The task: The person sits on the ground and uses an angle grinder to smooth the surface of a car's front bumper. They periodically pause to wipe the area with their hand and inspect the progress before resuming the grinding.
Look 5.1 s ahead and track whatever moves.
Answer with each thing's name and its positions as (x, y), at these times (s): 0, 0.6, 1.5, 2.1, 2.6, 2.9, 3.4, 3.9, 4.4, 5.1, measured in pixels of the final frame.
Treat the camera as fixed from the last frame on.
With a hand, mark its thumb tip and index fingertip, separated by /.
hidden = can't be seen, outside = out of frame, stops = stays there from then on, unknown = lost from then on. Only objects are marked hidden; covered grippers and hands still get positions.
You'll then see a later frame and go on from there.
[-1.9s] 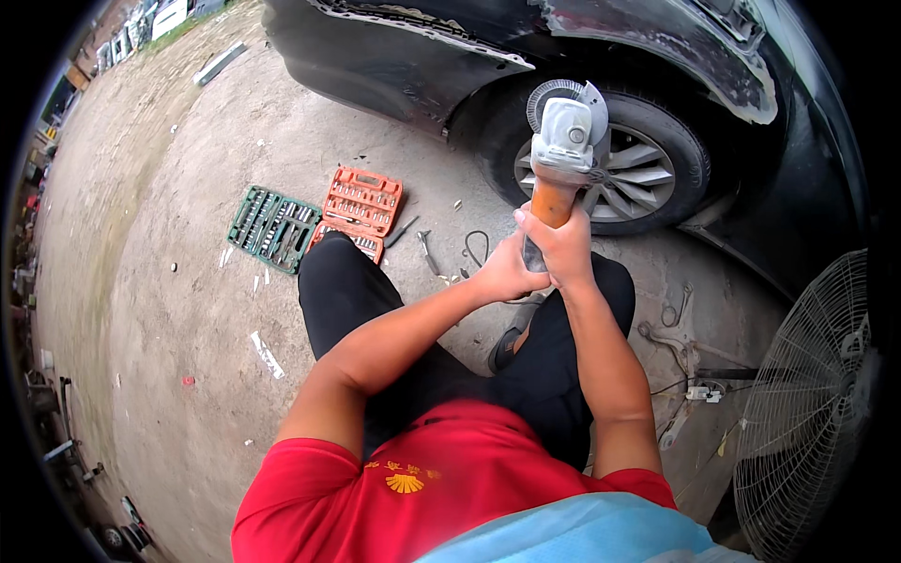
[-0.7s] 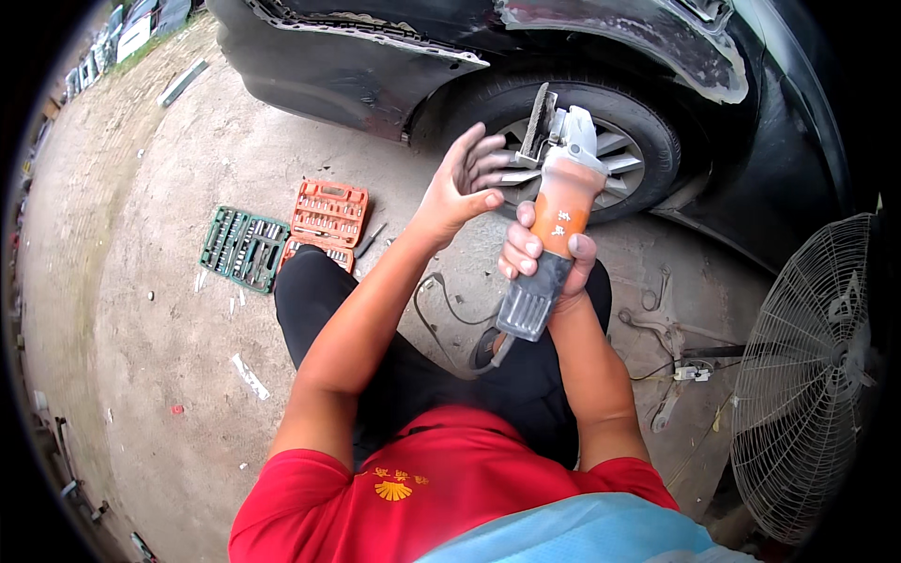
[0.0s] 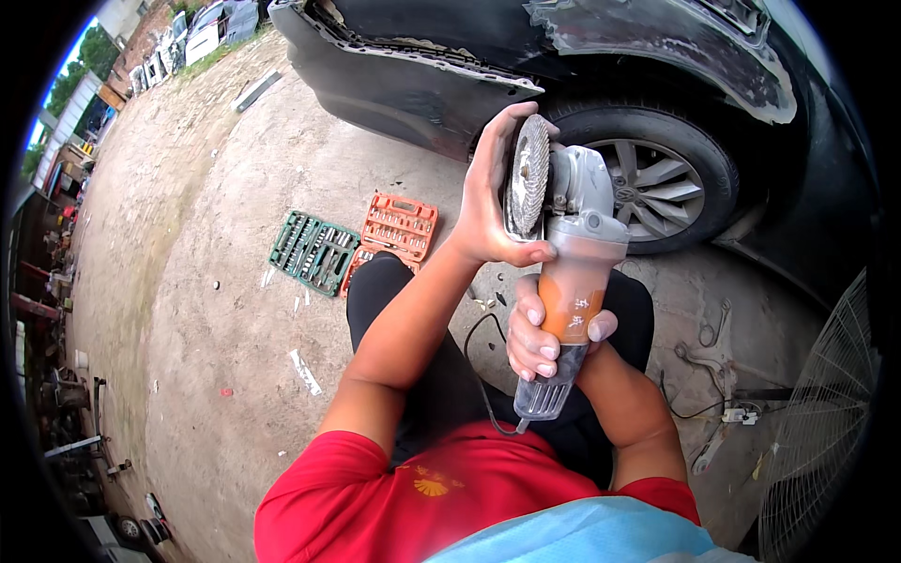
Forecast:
orange and grey angle grinder: (576, 279) (565, 246) (650, 208) (663, 208) (672, 139) (606, 63) (616, 56) (552, 109) (535, 108) (529, 108)
dark grey car bumper: (401, 91) (401, 91) (401, 91) (401, 91) (401, 91) (401, 91) (388, 120) (364, 127) (356, 127) (357, 129)
left hand: (556, 259)/(528, 101) (510, 196)/(563, 147) (566, 287)/(561, 267) (575, 277)/(569, 270) (643, 241)/(617, 191) (656, 213)/(633, 169) (535, 160)/(527, 137) (497, 173)/(488, 160) stops
right hand: (607, 335)/(539, 314) (545, 288)/(530, 247) (609, 215)/(619, 194) (627, 211)/(636, 199) (610, 166)/(633, 132) (584, 121)/(595, 104) (617, 102)/(635, 76) (540, 150)/(572, 136) (517, 143)/(556, 137) (518, 136)/(551, 133)

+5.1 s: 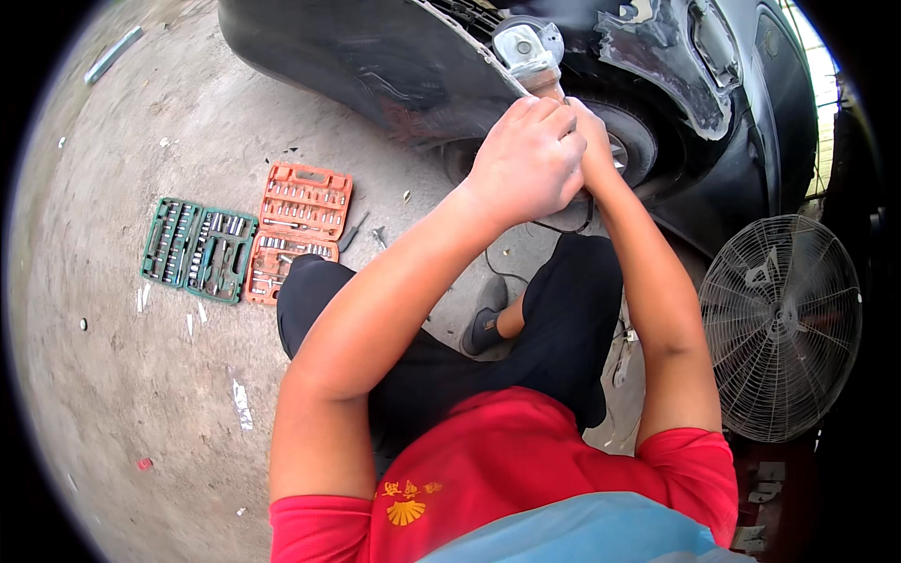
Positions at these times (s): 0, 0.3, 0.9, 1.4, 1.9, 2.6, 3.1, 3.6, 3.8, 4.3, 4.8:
orange and grey angle grinder: (545, 90) (538, 86) (553, 99) (547, 96) (591, 156) (590, 157) (554, 115) (534, 102) (533, 106) (529, 106) (525, 108)
dark grey car bumper: (369, 68) (372, 58) (377, 62) (375, 61) (379, 49) (378, 48) (385, 60) (377, 56) (378, 57) (375, 47) (377, 43)
left hand: (573, 160)/(573, 148) (569, 159)/(571, 148) (574, 158)/(575, 149) (573, 159)/(574, 150) (565, 159)/(578, 146) (557, 146)/(572, 136) (567, 152)/(579, 141) (569, 165)/(576, 150) stops
right hand: (535, 115)/(553, 116) (530, 106)/(546, 110) (541, 127)/(557, 126) (532, 124)/(549, 124) (561, 170)/(567, 160) (567, 180)/(565, 158) (526, 150)/(546, 140) (516, 140)/(522, 134) (514, 139)/(519, 136) (516, 124)/(521, 124) (507, 114)/(513, 120)

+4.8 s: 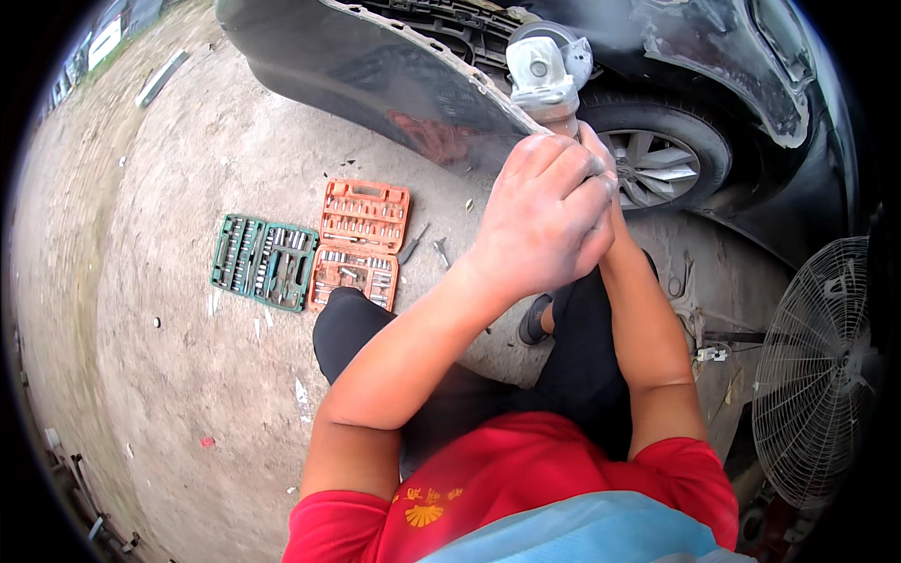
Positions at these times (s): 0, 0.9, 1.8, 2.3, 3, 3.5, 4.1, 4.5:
orange and grey angle grinder: (559, 124) (547, 121) (543, 116) (551, 121) (546, 117) (529, 107) stops
right hand: (535, 135)/(549, 138) (528, 134)/(545, 137) (527, 129)/(542, 133) (530, 131)/(543, 135) (524, 130)/(540, 125) (504, 130)/(532, 125) stops

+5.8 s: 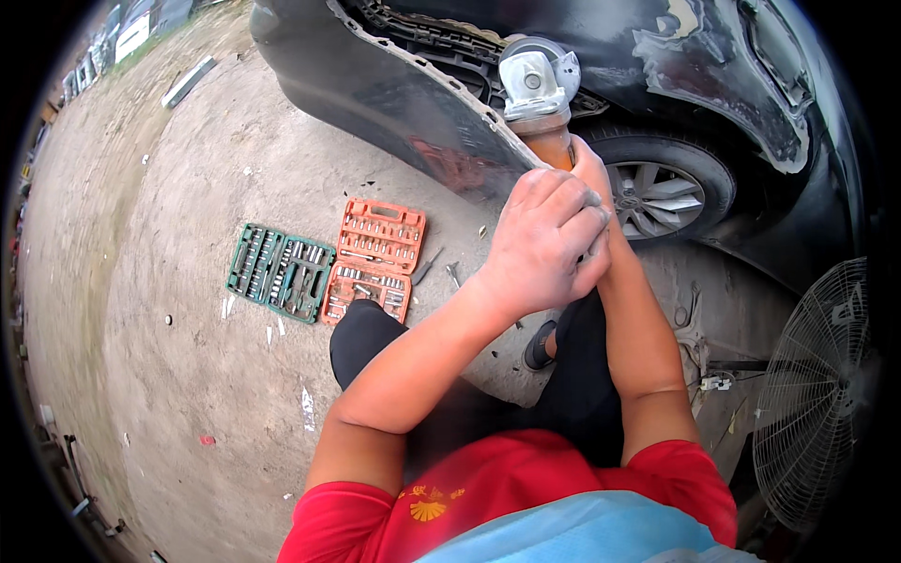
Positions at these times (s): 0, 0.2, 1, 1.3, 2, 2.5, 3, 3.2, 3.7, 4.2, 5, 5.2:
orange and grey angle grinder: (548, 145) (552, 151) (540, 138) (541, 140) (537, 138) (541, 142) (540, 141) (551, 143) (628, 197) (626, 209) (572, 164) (563, 159)
dark grey car bumper: (394, 101) (399, 106) (397, 104) (396, 108) (393, 108) (395, 111) (394, 110) (395, 110) (406, 116) (411, 122) (407, 118) (406, 115)
right hand: (527, 164)/(550, 157) (529, 166)/(551, 160) (519, 158)/(542, 151) (519, 157)/(542, 152) (509, 157)/(533, 151) (513, 161)/(539, 154) (512, 159)/(535, 150) (529, 162)/(549, 152) (598, 210)/(609, 184) (586, 214)/(593, 184) (567, 181)/(555, 170) (552, 173)/(545, 170)

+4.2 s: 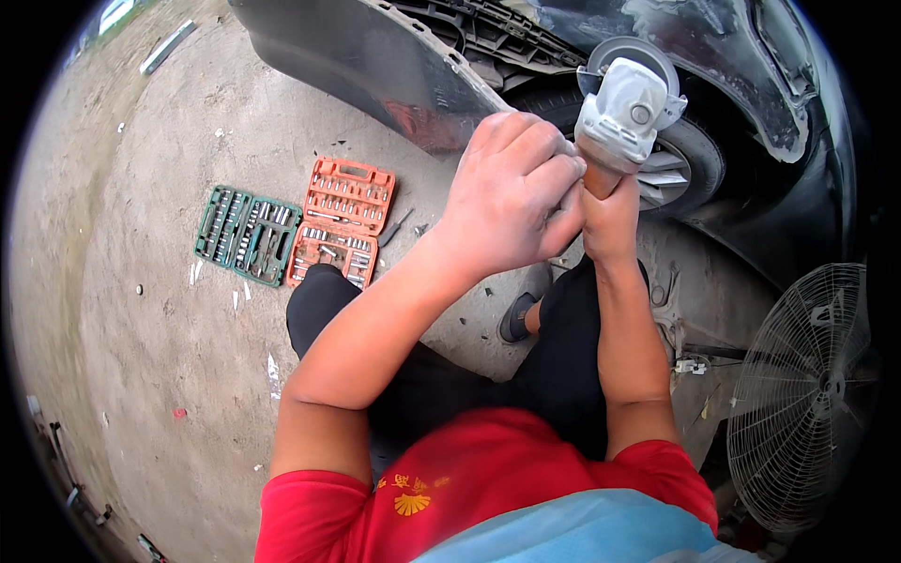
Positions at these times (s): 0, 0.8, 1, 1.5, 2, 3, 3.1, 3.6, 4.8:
orange and grey angle grinder: (605, 172) (549, 121) (539, 115) (534, 122) (526, 136) (521, 117) (521, 117) (518, 117) (510, 110)
dark grey car bumper: (366, 65) (362, 61) (362, 58) (363, 48) (356, 38) (365, 22) (365, 22) (367, 19) (372, 13)
left hand: (569, 183)/(579, 166) (567, 189)/(579, 171) (567, 191)/(578, 173) (562, 190)/(574, 175) (548, 203)/(552, 191) (547, 195)/(552, 190) stops
right hand: (561, 173)/(571, 143) (542, 138)/(530, 127) (525, 128)/(518, 125) (520, 142)/(516, 128) (506, 157)/(498, 143) (498, 133)/(495, 126) (498, 133)/(495, 127) (492, 133)/(492, 126) (486, 128)/(487, 124)

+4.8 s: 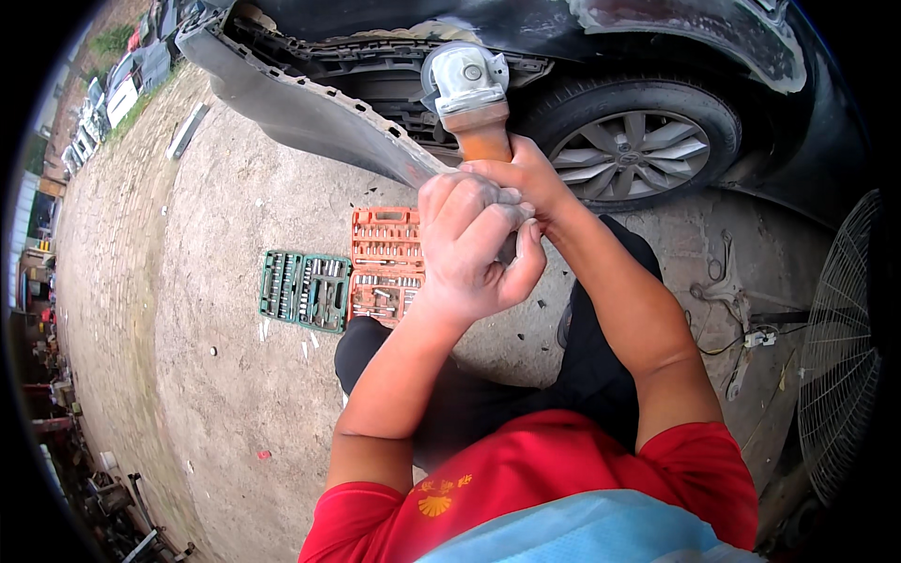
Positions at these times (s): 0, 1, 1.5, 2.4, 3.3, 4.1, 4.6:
orange and grey angle grinder: (483, 141) (481, 141) (486, 145) (491, 147) (478, 138) (465, 140) (463, 141)
left hand: (522, 221)/(520, 215) (524, 220)/(519, 214) (523, 222)/(518, 217) (525, 219)/(518, 217) (525, 217)/(519, 215) (514, 229)/(509, 229) (505, 241)/(502, 237)
right hand: (463, 167)/(467, 160) (459, 166)/(463, 158) (463, 167)/(467, 159) (469, 166)/(469, 160) (456, 164)/(461, 158) (444, 166)/(452, 165) (442, 170)/(449, 167)

